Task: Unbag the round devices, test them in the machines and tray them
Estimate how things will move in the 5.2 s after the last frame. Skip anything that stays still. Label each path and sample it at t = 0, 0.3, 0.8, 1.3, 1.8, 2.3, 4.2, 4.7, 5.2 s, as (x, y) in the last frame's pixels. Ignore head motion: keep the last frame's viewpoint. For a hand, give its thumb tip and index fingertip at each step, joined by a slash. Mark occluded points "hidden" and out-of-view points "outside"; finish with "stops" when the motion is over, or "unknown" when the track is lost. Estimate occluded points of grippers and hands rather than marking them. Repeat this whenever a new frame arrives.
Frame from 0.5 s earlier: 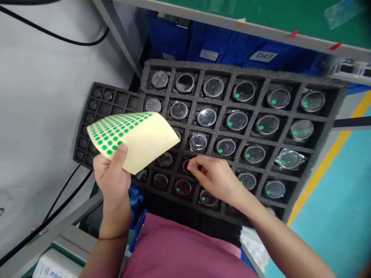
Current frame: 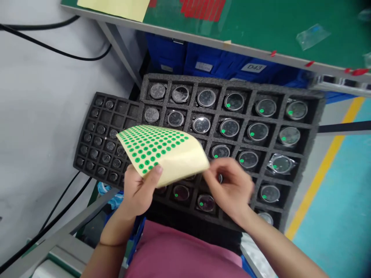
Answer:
yellow sheet of green dot stickers: (163, 153) (185, 162) (182, 153) (181, 154) (135, 143) (160, 149) (159, 142) (174, 143) (176, 141)
left hand: (160, 165)/(164, 170) (174, 171)/(180, 176) (191, 180)/(204, 193) (194, 178)/(205, 195) (119, 145)/(123, 151) (146, 157)/(143, 173) (141, 150)/(144, 167) (180, 175)/(187, 183) (185, 171)/(192, 179)
right hand: (204, 165)/(206, 172) (248, 188)/(234, 187) (201, 184)/(191, 181) (198, 179)/(190, 179) (196, 152)/(194, 158) (207, 145)/(206, 147) (205, 120)/(207, 120) (182, 166)/(177, 167) (185, 167)/(180, 166)

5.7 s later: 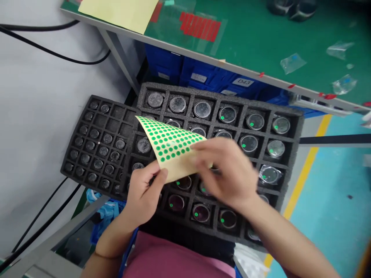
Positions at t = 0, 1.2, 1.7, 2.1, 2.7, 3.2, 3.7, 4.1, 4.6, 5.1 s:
yellow sheet of green dot stickers: (172, 148) (171, 143) (165, 143) (136, 146) (150, 148) (145, 149) (145, 150) (111, 154) (126, 151) (138, 160)
left hand: (167, 169)/(178, 166) (172, 174)/(179, 183) (167, 175)/(175, 177) (126, 151)/(126, 147) (141, 155)/(144, 150) (152, 167)/(160, 173) (154, 170)/(158, 181) (105, 155)/(106, 149) (123, 159)/(126, 155) (145, 173)/(150, 183)
right hand: (197, 151)/(191, 157) (176, 169)/(174, 169) (174, 172)/(171, 177) (176, 104)/(177, 108) (171, 103)/(176, 101) (154, 163)/(149, 166) (157, 170)/(150, 173) (168, 130)/(169, 136) (166, 126)/(167, 120) (148, 167)/(142, 169)

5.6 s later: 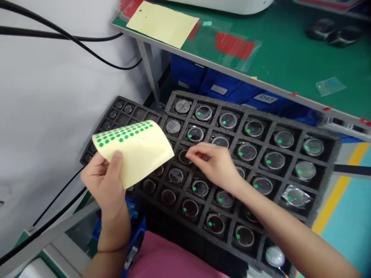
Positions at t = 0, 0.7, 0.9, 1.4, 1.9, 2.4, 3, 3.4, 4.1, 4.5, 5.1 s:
yellow sheet of green dot stickers: (136, 151) (155, 154) (187, 166) (182, 158) (163, 147) (156, 151) (171, 184) (173, 171) (172, 171) (135, 154) (168, 165)
left hand: (122, 152)/(128, 148) (146, 157)/(143, 151) (160, 162)/(157, 156) (188, 176)/(186, 187) (148, 151)/(151, 156) (145, 147)/(144, 148) (160, 164)/(158, 163) (178, 174)/(180, 170) (167, 170)/(168, 166) (122, 149)/(120, 148) (162, 170)/(161, 163)
right hand: (188, 154)/(187, 160) (186, 153)/(186, 150) (220, 151)/(210, 155) (204, 170)/(199, 169) (199, 171)/(197, 177) (174, 176)/(174, 182) (231, 175)/(233, 181) (187, 177)/(184, 179) (190, 181)/(187, 184) (167, 198)/(165, 203) (190, 191)/(186, 190)

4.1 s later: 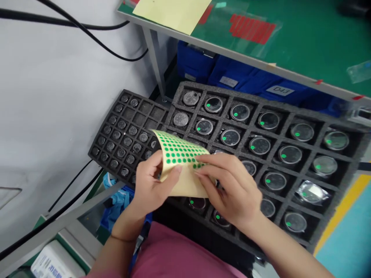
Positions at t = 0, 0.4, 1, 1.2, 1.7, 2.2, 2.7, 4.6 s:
yellow sheet of green dot stickers: (181, 162) (143, 146) (177, 156) (179, 155) (142, 143) (137, 143) (158, 150) (170, 158)
left hand: (176, 161)/(177, 157) (130, 140)/(128, 139) (170, 161)/(169, 154) (180, 168)/(181, 163) (129, 140)/(128, 135) (121, 134)/(119, 136) (147, 150)/(145, 139) (162, 159)/(161, 168)
right hand: (200, 172)/(197, 175) (173, 190)/(171, 195) (201, 182)/(196, 181) (199, 168)/(193, 167) (186, 165)/(183, 170) (152, 178)/(152, 183) (174, 181)/(174, 184) (194, 160)/(189, 157)

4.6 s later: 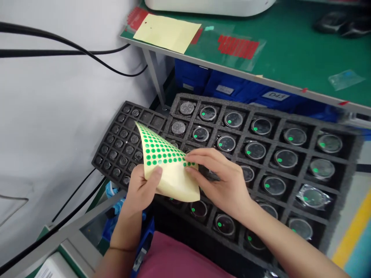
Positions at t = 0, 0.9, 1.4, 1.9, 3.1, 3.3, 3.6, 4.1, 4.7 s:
yellow sheet of green dot stickers: (168, 164) (127, 153) (141, 156) (164, 166) (140, 154) (148, 156) (142, 154) (144, 152) (162, 158)
left hand: (161, 166)/(160, 174) (105, 151)/(109, 151) (124, 151)/(127, 151) (150, 169)/(150, 166) (119, 155)/(121, 142) (131, 158)/(126, 143) (126, 156)/(122, 141) (127, 155)/(125, 141) (148, 157)/(143, 146)
right hand: (191, 166)/(185, 164) (170, 151)/(167, 157) (181, 137)/(179, 135) (186, 160)/(180, 161) (176, 130)/(173, 127) (186, 122)/(182, 125) (183, 127)/(181, 132) (168, 131)/(171, 130) (196, 146)/(195, 138)

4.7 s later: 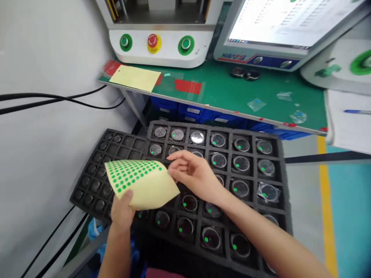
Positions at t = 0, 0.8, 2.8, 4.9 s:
large black foam tray of round devices: (216, 185) (216, 185) (292, 197) (280, 232)
right hand: (166, 169)/(166, 162) (163, 148)/(160, 151) outside unknown

